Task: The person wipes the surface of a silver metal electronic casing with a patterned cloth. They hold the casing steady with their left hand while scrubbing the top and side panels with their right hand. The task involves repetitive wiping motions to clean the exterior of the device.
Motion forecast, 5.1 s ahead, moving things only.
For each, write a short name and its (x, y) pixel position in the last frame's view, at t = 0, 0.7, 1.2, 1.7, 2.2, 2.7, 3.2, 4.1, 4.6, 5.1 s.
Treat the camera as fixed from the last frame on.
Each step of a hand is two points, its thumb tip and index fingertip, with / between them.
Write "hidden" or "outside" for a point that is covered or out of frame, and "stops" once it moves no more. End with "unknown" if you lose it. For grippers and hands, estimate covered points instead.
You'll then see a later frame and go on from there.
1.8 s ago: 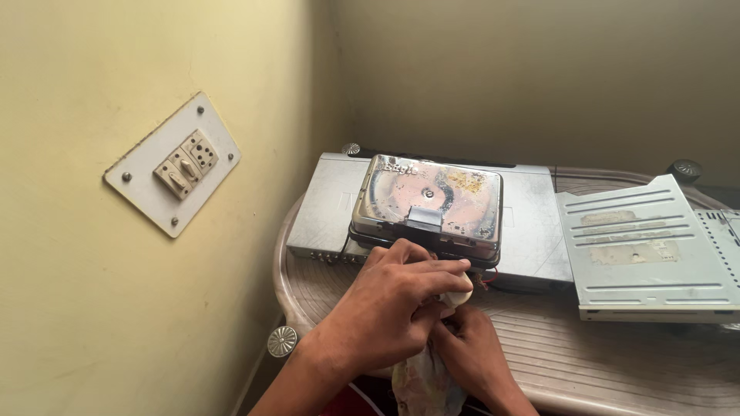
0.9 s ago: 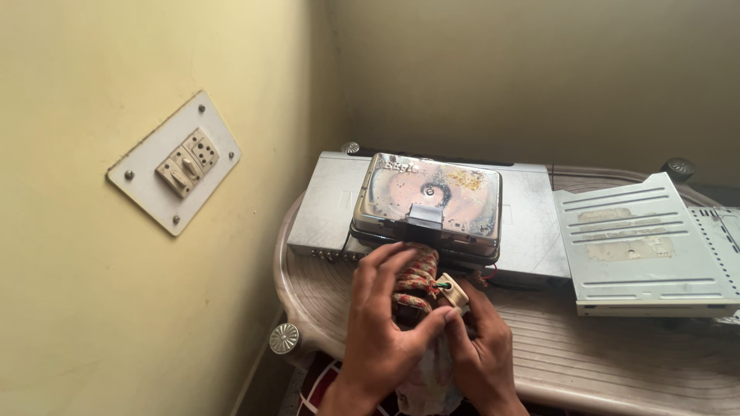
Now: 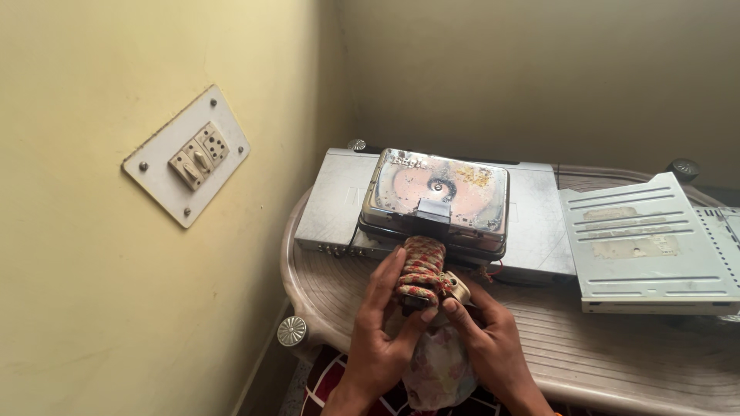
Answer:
chrome sandwich toaster with wrapped cord: (436, 203) (437, 202) (437, 204) (437, 205) (439, 204) (438, 204) (421, 204) (428, 171) (357, 159) (356, 156)
patterned cloth: (439, 369) (445, 372) (449, 375) (439, 378) (449, 369) (468, 349) (468, 331) (473, 306) (406, 260) (402, 258)
left hand: (435, 310)/(402, 247) (431, 313)/(400, 254) (434, 312)/(399, 253) (434, 312)/(402, 255) (437, 315)/(399, 256) (423, 317)/(394, 263) (416, 297)/(380, 233) (397, 195)/(345, 154) (336, 166)/(298, 157) (321, 168)/(312, 166)
right hand: (448, 301)/(445, 277) (458, 307)/(449, 299) (460, 314)/(448, 306) (449, 324)/(443, 309) (487, 304)/(456, 296) (512, 280)/(536, 252) (467, 249)/(493, 222) (479, 226)/(486, 205) (396, 189)/(414, 160) (390, 198)/(422, 156)

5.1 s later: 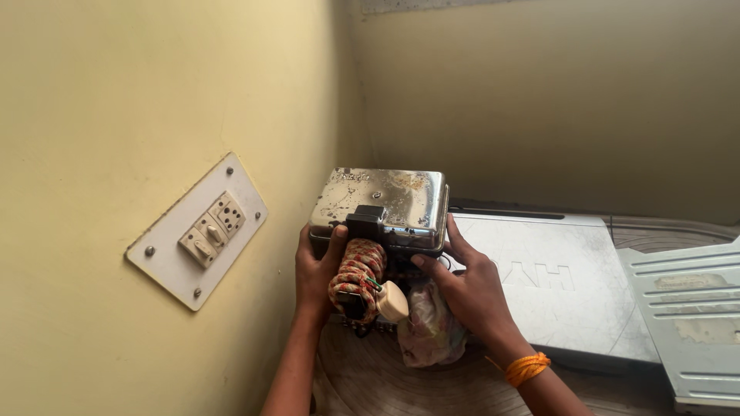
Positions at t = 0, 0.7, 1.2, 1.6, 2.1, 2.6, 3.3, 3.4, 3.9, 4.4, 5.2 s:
patterned cloth: (431, 327) (435, 328) (546, 401) (539, 414) (592, 399) outside outside outside (693, 393) (550, 407) (632, 330)
silver ribbed metal casing: (697, 324) (697, 324) (697, 324) (697, 324) (697, 324) (697, 324) outside outside (669, 385) (542, 382) (555, 385)
left hand: (342, 229)/(331, 222) (342, 224)/(328, 230) (344, 220)/(333, 227) (343, 218)/(332, 224) (339, 219)/(327, 223) (426, 369)/(407, 356) (724, 412)/(681, 383) outside/(677, 393) (640, 356)/(588, 337) (496, 322)/(467, 338) (495, 327)/(496, 345)
right hand: (417, 260)/(450, 211) (446, 266)/(463, 243) (575, 344)/(564, 340) outside/(521, 387) (598, 389)/(602, 383) outside outside outside (723, 376)/(698, 335) outside/(549, 372) (662, 310)/(653, 272)

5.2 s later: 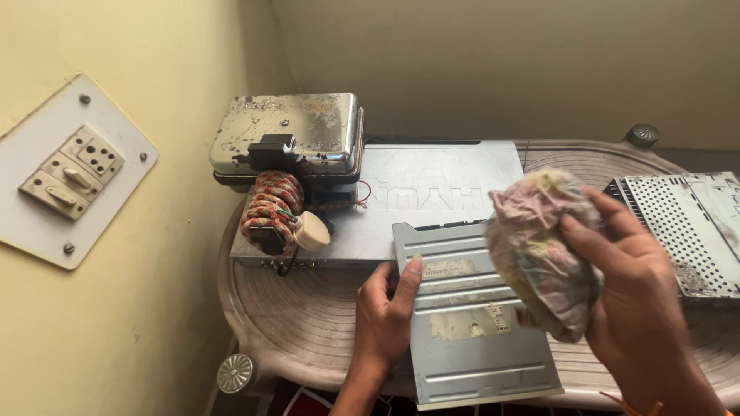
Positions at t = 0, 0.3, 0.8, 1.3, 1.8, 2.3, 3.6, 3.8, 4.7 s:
patterned cloth: (546, 248) (460, 284) (456, 295) (468, 308) (442, 293) (444, 262) (478, 291) (464, 296) (470, 303)
left hand: (415, 262)/(423, 282) (417, 267)/(424, 274) (418, 271)/(422, 278) (417, 266)/(421, 278) (413, 277)/(420, 278) (415, 265)/(423, 276) (419, 267)/(427, 279) (417, 268)/(425, 280) (418, 306)/(410, 303)
right hand: (572, 224)/(567, 189) (458, 363)/(446, 317) (483, 364)/(478, 310) (489, 330)/(481, 312) (435, 359)/(423, 291) (439, 285)/(451, 228) (448, 337)/(449, 276) (449, 337)/(455, 271) (445, 342)/(497, 245)

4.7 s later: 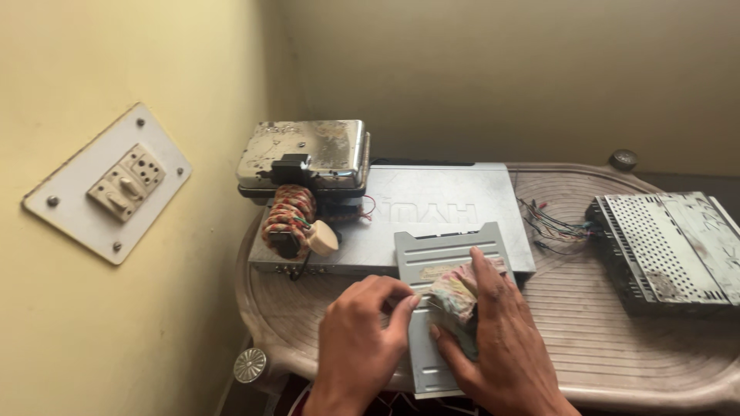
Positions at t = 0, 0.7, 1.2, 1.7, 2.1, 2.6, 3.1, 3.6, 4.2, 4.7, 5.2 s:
patterned cloth: (459, 298) (462, 284) (441, 250) (428, 252) (424, 267) (439, 259) (443, 248) (439, 251) (425, 259) (430, 258) (431, 249)
silver ribbed metal casing: (460, 309) (460, 306) (462, 313) (469, 316) (473, 320) (470, 318) (472, 321) stops
left hand: (413, 298)/(406, 296) (470, 359)/(465, 346) (396, 244)/(404, 225) (395, 238)/(397, 228) (397, 237)/(397, 230) (399, 238)/(398, 230) stops
right hand: (437, 334)/(482, 246) (443, 337)/(438, 280) (436, 282)/(421, 241) (430, 274)/(412, 241) (419, 297)/(403, 275) (426, 271)/(421, 248) (424, 281)/(413, 260) (425, 274)/(420, 250) (413, 295)/(403, 274) (417, 297)/(407, 278) (413, 291)/(404, 264)

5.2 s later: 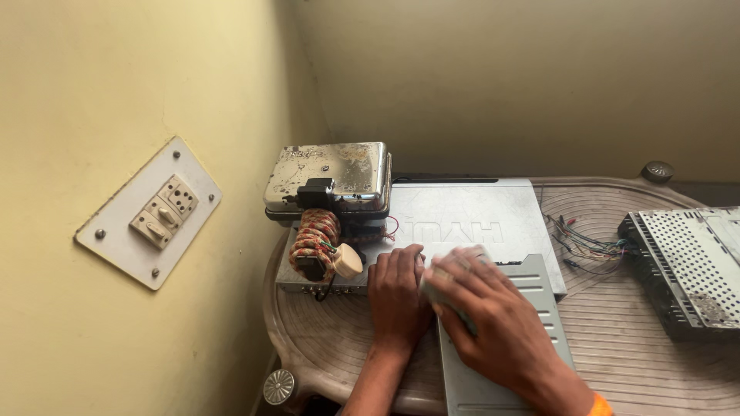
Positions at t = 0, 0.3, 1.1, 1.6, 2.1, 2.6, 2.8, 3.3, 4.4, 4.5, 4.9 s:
patterned cloth: (456, 269) (473, 274) (445, 302) (459, 279) (473, 289) (474, 287) (473, 288) (475, 288) (462, 293) (460, 295) (468, 283)
silver ribbed metal casing: (504, 340) (504, 342) (504, 343) (502, 342) (500, 345) (502, 343) (501, 345) (502, 336) (501, 317) (494, 318) (481, 313)
left hand: (420, 263)/(419, 250) (420, 261)/(420, 252) (420, 259)/(419, 250) (420, 259)/(420, 250) (421, 261)/(421, 253) (421, 261)/(421, 254) (420, 263)/(421, 256) (422, 261)/(421, 255) (428, 260)/(426, 255) (425, 262)/(423, 256) (424, 268)/(428, 272)
right hand: (439, 313)/(429, 284) (452, 302)/(446, 277) (434, 333)/(423, 314) (448, 301)/(442, 278) (456, 295)/(455, 275) (460, 294)/(461, 274) (460, 297)/(461, 277) (459, 302)/(458, 280) (445, 321)/(446, 300) (445, 323)/(446, 302) (456, 304)/(450, 281)

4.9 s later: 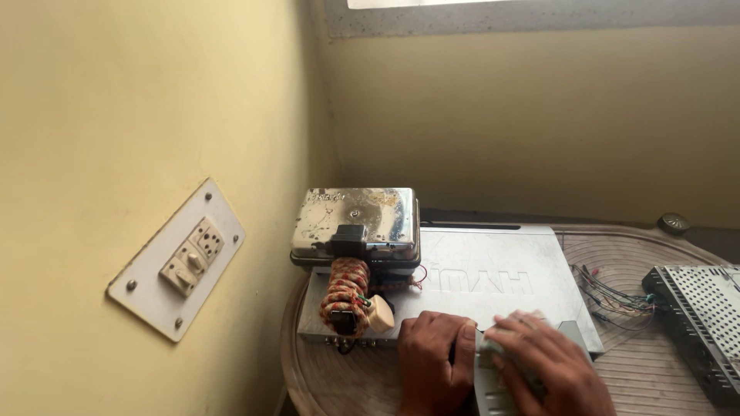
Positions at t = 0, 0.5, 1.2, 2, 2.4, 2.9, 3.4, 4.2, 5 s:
patterned cloth: (509, 339) (539, 338) (508, 353) (505, 345) (509, 378) (504, 363) (495, 350) (570, 360) (565, 359)
silver ribbed metal casing: (534, 379) (529, 388) (549, 404) (546, 409) (548, 411) (549, 409) (550, 412) (549, 415) (537, 413)
left hand: (469, 325)/(471, 328) (464, 317)/(465, 329) (462, 317)/(467, 331) (465, 317)/(467, 328) (466, 314)/(467, 328) (467, 312)/(468, 329) (464, 311)/(467, 329) (465, 312)/(469, 334) (498, 370)/(471, 361)
right hand: (497, 361)/(489, 335) (529, 365)/(516, 340) (487, 392)/(471, 370) (487, 377)/(476, 358) outside/(481, 404) (494, 400)/(475, 387) (484, 377)/(469, 356) (561, 377)/(553, 351) (555, 375)/(549, 351)

